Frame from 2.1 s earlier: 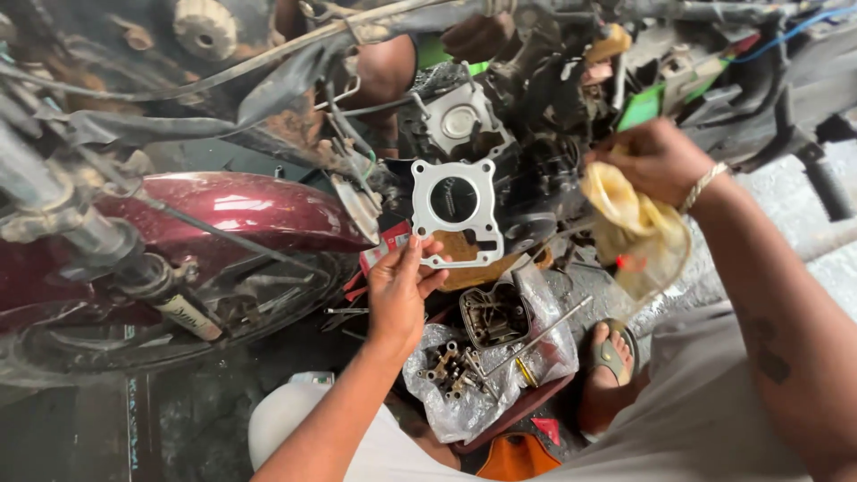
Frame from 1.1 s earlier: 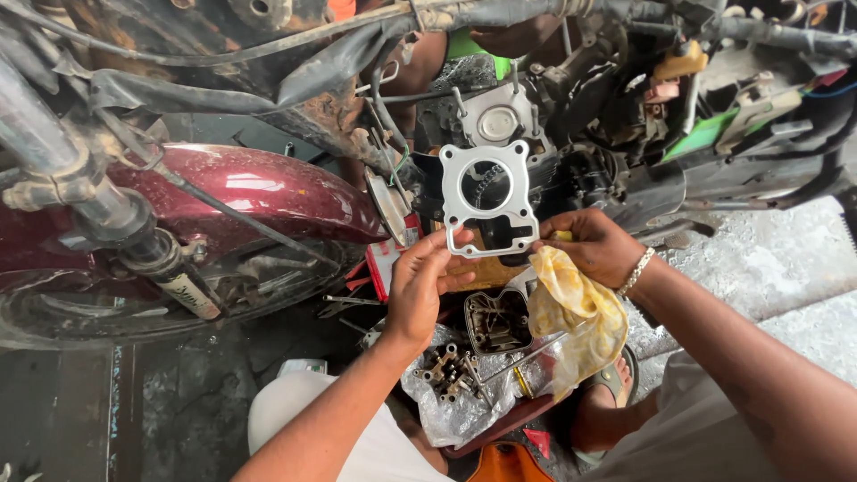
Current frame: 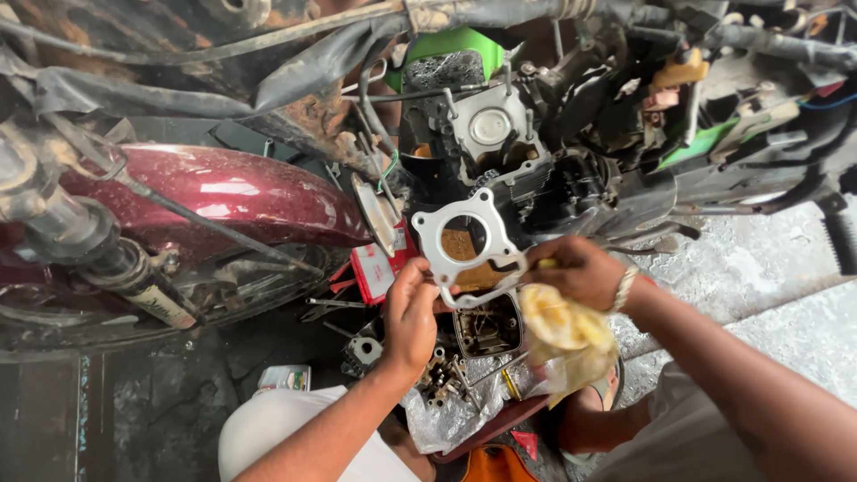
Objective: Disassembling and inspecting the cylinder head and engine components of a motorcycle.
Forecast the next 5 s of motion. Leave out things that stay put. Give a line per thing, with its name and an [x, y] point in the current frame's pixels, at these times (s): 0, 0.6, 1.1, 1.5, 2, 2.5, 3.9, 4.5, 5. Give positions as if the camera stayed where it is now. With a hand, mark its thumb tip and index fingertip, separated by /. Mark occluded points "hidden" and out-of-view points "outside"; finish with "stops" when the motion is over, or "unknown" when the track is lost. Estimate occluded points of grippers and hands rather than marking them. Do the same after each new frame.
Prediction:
silver metal head gasket: [467, 248] [565, 240] [565, 236] [565, 238] [562, 234] [558, 219] [482, 130] [477, 124] [478, 123]
yellow cloth rag: [569, 340] [688, 297] [682, 304] [680, 305] [674, 305] [668, 300] [542, 234] [549, 283] [556, 292]
left hand: [432, 284]/[448, 271] [447, 156]/[445, 148] [456, 160]/[455, 157] [456, 164]/[452, 160] [448, 164]/[446, 166] [441, 215]/[429, 196] [455, 185]/[434, 149] [463, 183]/[450, 151] [461, 178]/[448, 149]
right hand: [527, 278]/[525, 281] [643, 243]/[631, 243] [627, 254]/[621, 257] [627, 256]/[622, 260] [628, 255]/[618, 256] [633, 243]/[620, 247] [541, 149]/[532, 153] [523, 213]/[519, 216] [524, 230]/[524, 234]

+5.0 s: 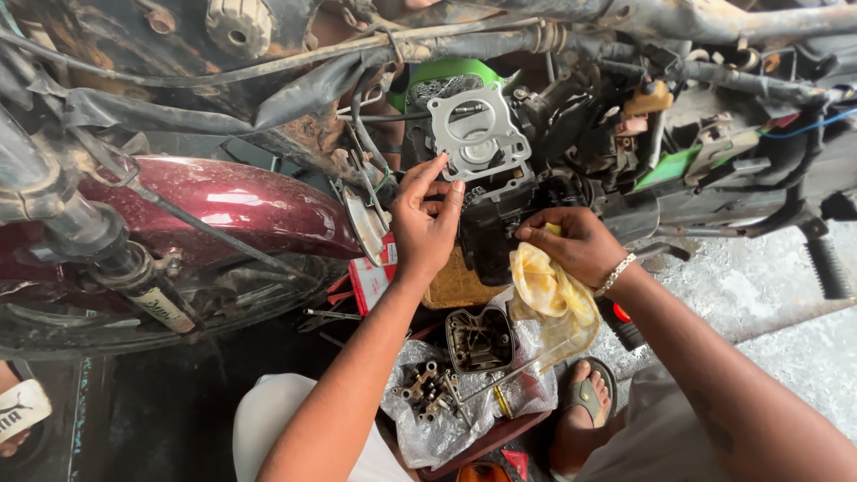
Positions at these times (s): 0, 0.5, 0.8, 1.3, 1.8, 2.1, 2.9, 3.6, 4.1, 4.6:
silver metal head gasket: [477, 131] [477, 129] [473, 126] [559, 174] [532, 158] [508, 153] [477, 151] [480, 156] stops
yellow cloth rag: [553, 297] [551, 297] [548, 293] [549, 203] [552, 258] [548, 249] [505, 233] stops
left hand: [460, 184]/[448, 156] [459, 188]/[445, 154] [456, 187]/[441, 151] [498, 234]/[489, 198] [473, 219]/[463, 196] [449, 201]/[428, 172] [436, 183]/[422, 155] stops
right hand: [522, 236]/[522, 241] [522, 240]/[522, 243] [522, 235]/[524, 237] [498, 237]/[504, 201] [553, 193]/[547, 197] [547, 192]/[531, 189] [503, 169]/[490, 176] [501, 170]/[493, 188] stops

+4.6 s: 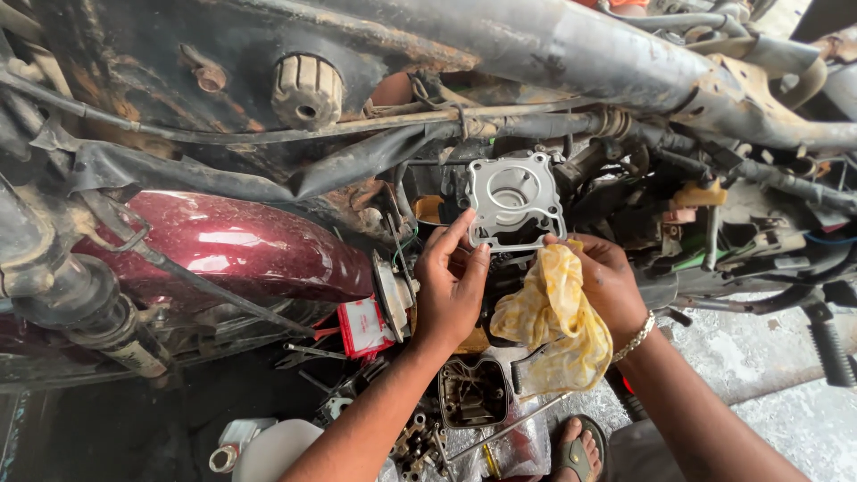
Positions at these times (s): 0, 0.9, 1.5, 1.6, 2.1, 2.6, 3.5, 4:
silver metal head gasket: [516, 201] [512, 201] [510, 204] [513, 196] [513, 196] [513, 196] [536, 199] [532, 204]
yellow cloth rag: [553, 317] [551, 308] [554, 352] [544, 363] [503, 330] [542, 364] [541, 339] [553, 344]
metal timing chain: [491, 265] [491, 265] [491, 265] [491, 265] [508, 267] [528, 269] [592, 244] [590, 233]
left hand: [485, 249]/[475, 211] [485, 254]/[475, 219] [476, 250]/[463, 216] [469, 249]/[457, 217] [481, 297]/[475, 282] [546, 273]/[530, 262] [593, 254]/[584, 235] [589, 220]/[587, 206]
right hand: [556, 240]/[547, 258] [563, 222]/[552, 230] [547, 268]/[536, 277] [527, 293]/[526, 287] [512, 299]/[495, 258] [533, 278]/[540, 255] [584, 251]/[579, 259] [575, 262]/[579, 258]

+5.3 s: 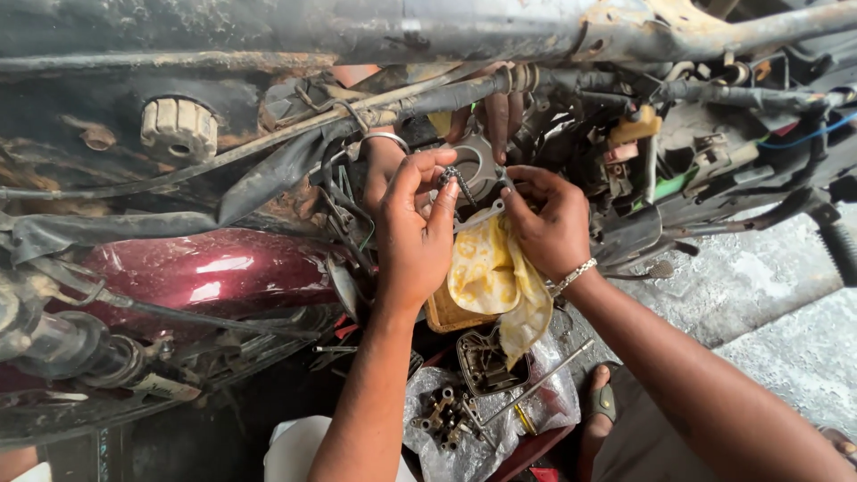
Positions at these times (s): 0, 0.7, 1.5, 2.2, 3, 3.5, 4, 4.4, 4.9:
silver metal head gasket: [474, 181] [476, 188] [461, 197] stops
yellow cloth rag: [495, 277] [500, 292] [590, 433] [592, 430] [499, 313] [476, 392] [448, 395] [453, 387] [443, 382]
metal timing chain: [455, 181] [459, 188] [440, 202] [440, 236] hidden hidden hidden hidden hidden
left hand: [456, 186]/[451, 160] [458, 188]/[455, 164] [433, 207]/[423, 177] [416, 259]/[412, 238] [466, 360]/[467, 333] [460, 375]/[475, 356] [436, 387]/[437, 370] [437, 383]/[435, 365] [432, 369]/[427, 353]
right hand: [505, 192]/[509, 175] [501, 208]/[515, 196] [528, 356]/[499, 303] [541, 362]/[518, 339] [526, 297]/[518, 282] [505, 419]/[494, 400] [504, 425]/[501, 420] [489, 409]/[495, 408] [484, 412]/[492, 403]

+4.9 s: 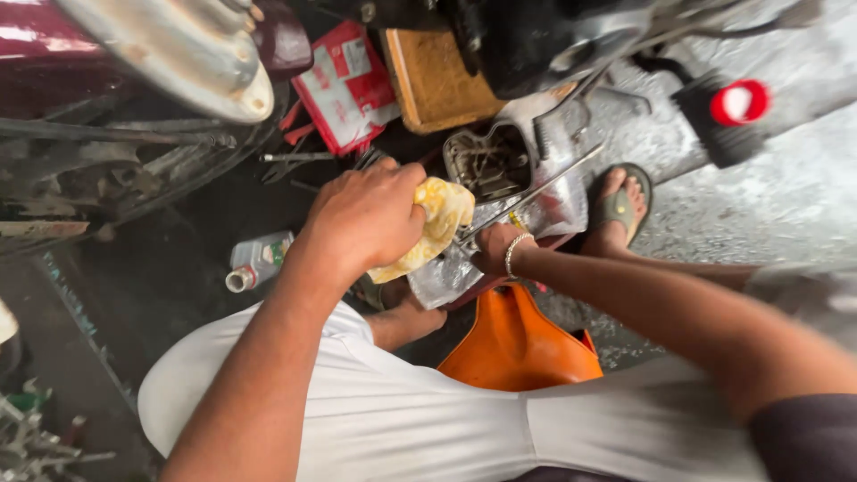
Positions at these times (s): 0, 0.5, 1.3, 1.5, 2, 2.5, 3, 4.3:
yellow cloth rag: [431, 222] [463, 225] [454, 219] [454, 232] [445, 245] [449, 239] [425, 202] [431, 185]
small metal dowel pin: hidden [596, 299] outside outside outside hidden hidden hidden
left hand: [416, 205]/[409, 183] [468, 190]/[423, 169] [474, 185]/[420, 173] [472, 207]/[420, 193] [459, 227]/[415, 202] [462, 225]/[418, 204] [437, 176]/[398, 166] [437, 163]/[410, 142]
right hand: [478, 257]/[488, 247] [600, 313]/[600, 296] [623, 275]/[607, 246] outside outside outside [554, 288]/[555, 287] [494, 190]/[499, 183]

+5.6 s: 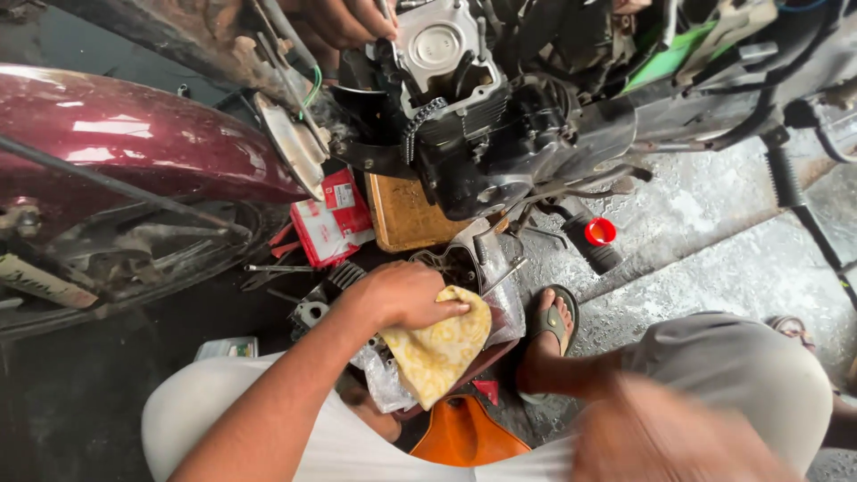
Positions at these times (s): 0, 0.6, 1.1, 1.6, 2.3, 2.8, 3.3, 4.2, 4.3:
yellow cloth rag: [439, 345] [429, 331] [430, 329] [537, 263] [542, 220] [542, 216] [548, 213] [548, 220] [552, 220]
left hand: [463, 313]/[426, 305] [448, 311]/[419, 296] [447, 311]/[425, 291] [537, 238]/[516, 206] [516, 71]/[517, 64] [514, 80]/[522, 76] [508, 77]/[512, 77] [514, 80]/[511, 65] [510, 80]/[511, 67]
right hand: [640, 434]/[628, 435] [515, 24]/[510, 11] [535, 51]/[508, 27] [530, 218]/[543, 212] [524, 158]/[527, 110] [532, 150]/[550, 99] [536, 149]/[551, 100] [537, 152]/[552, 97] [540, 155]/[557, 98]

